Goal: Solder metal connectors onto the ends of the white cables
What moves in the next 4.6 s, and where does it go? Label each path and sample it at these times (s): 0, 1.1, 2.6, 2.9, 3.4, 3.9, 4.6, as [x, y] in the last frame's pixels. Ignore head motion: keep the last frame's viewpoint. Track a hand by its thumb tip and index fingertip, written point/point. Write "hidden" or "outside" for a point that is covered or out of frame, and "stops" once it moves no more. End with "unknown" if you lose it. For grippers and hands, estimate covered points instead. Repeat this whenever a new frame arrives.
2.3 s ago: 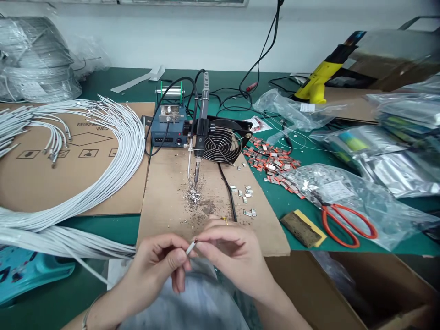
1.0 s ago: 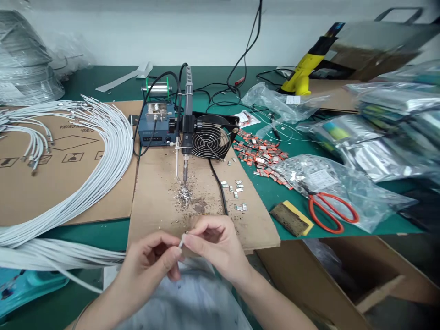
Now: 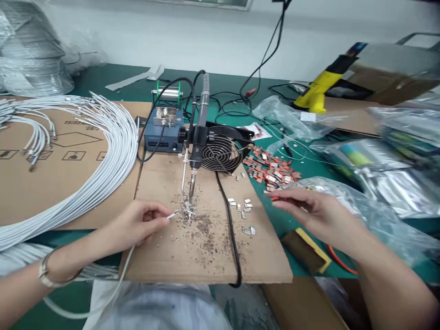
white cable: [128, 260] [135, 246] [134, 247] [134, 249] [134, 249] [133, 250] [131, 247]
metal and orange USB connector: [269, 194] [194, 201] [193, 201] [194, 200] [194, 200] [192, 203] [192, 204]
left hand: [171, 220]/[172, 220] [185, 204]/[181, 210] [182, 205]/[180, 211] [183, 205]/[180, 211] [184, 205]/[181, 211] [180, 205]/[176, 212] [177, 204]/[173, 211]
right hand: [270, 201]/[265, 199] [193, 201]/[193, 199] [192, 201]/[192, 198] [192, 201]/[192, 199] [193, 201]/[192, 198] [189, 204]/[190, 202] [190, 204]/[190, 202]

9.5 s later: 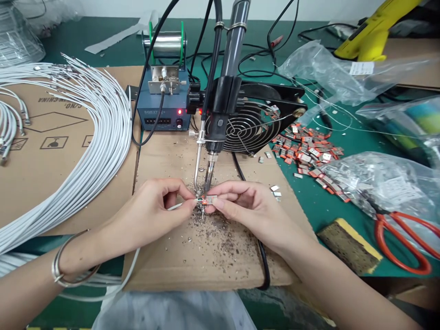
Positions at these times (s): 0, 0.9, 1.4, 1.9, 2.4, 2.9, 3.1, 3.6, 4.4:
white cable: [133, 263] [133, 265] [133, 265] [134, 265] [133, 264] [132, 264] [132, 265] [133, 265] [214, 275]
metal and orange USB connector: [210, 200] [211, 201] [211, 201] [208, 199] [208, 200] [209, 202] [210, 201] [210, 201] [232, 268]
left hand: [193, 202]/[192, 209] [192, 204]/[193, 210] [192, 205]/[194, 211] [193, 204]/[192, 211] [193, 203]/[192, 209] [194, 205]/[195, 210] [193, 204]/[194, 209] [193, 204]/[195, 211] [214, 282]/[212, 288]
right hand: [209, 201]/[207, 196] [208, 202]/[207, 198] [211, 204]/[208, 198] [199, 205]/[202, 200] [206, 201]/[206, 199] [209, 202]/[207, 199] [209, 201]/[208, 199] [208, 201]/[207, 199] [232, 267]/[223, 265]

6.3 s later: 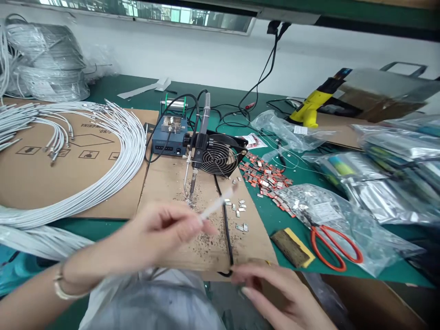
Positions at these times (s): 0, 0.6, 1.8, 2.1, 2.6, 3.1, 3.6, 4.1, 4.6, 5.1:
white cable: [205, 214] [196, 268] [186, 270] [189, 278] [188, 266] [191, 261] [155, 251] [148, 246] [138, 234] [146, 228]
metal and orange USB connector: hidden hidden hidden hidden hidden hidden hidden [264, 194] [248, 187] [194, 198]
left hand: [196, 220]/[202, 233] [205, 276]/[191, 277] [193, 268]/[184, 294] [191, 275]/[185, 302] [191, 271]/[183, 281] [196, 269]/[187, 278] [170, 234]/[163, 243] [171, 229]/[165, 232] [179, 205]/[175, 210] [188, 200]/[186, 205]
right hand: [235, 279]/[226, 267] [195, 261]/[204, 269] [190, 271]/[188, 267] [189, 282]/[193, 287] [191, 264]/[191, 257] [196, 256]/[204, 266] [268, 190]/[269, 192] [264, 192]/[267, 195] [245, 187]/[245, 188] [193, 198]/[193, 198]

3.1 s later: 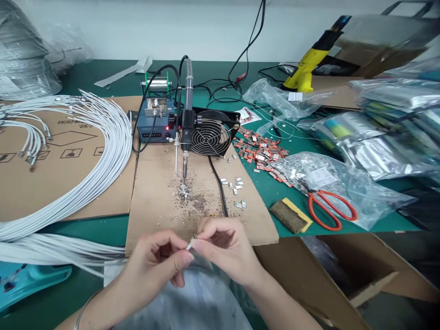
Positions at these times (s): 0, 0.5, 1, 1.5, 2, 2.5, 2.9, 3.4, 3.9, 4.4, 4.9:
white cable: [189, 247] [149, 245] [142, 241] [133, 229] [140, 223] [142, 222] [141, 223] [142, 222] [142, 223] [140, 224] [140, 226]
metal and orange USB connector: hidden hidden [259, 167] [241, 162] [186, 181] stops
left hand: [194, 253]/[187, 263] [165, 224]/[160, 233] [166, 218]/[161, 221] [173, 192]/[169, 198] [181, 186]/[180, 191] [181, 185]/[180, 191] [180, 185]/[179, 191] [180, 184]/[180, 190] [180, 186]/[179, 192] stops
right hand: [192, 242]/[202, 250] [263, 164]/[264, 166] [260, 166]/[262, 169] [239, 164]/[239, 165] [186, 184]/[186, 183] [185, 183]/[187, 183] [185, 181]/[187, 181] [187, 181]/[188, 180] [187, 181]/[187, 179] [187, 181]/[187, 180] [184, 188]/[187, 182]

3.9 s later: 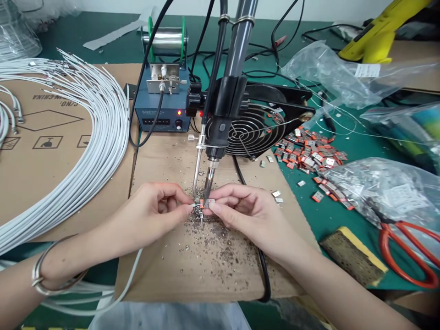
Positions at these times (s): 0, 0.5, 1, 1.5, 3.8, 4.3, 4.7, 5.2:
white cable: [135, 266] [132, 268] [132, 269] [132, 271] [140, 328] stops
metal and orange USB connector: [208, 203] [209, 205] [208, 205] [209, 205] [249, 261] stops
left hand: [195, 208]/[192, 216] [196, 208]/[193, 215] [194, 209]/[192, 216] [194, 209]/[194, 216] [190, 140]/[186, 152] [188, 136]/[184, 142] [190, 188]/[186, 189] [187, 189]/[189, 193]
right hand: [207, 205]/[207, 199] [207, 205]/[207, 201] [202, 215]/[206, 202] [206, 207]/[207, 201] unknown

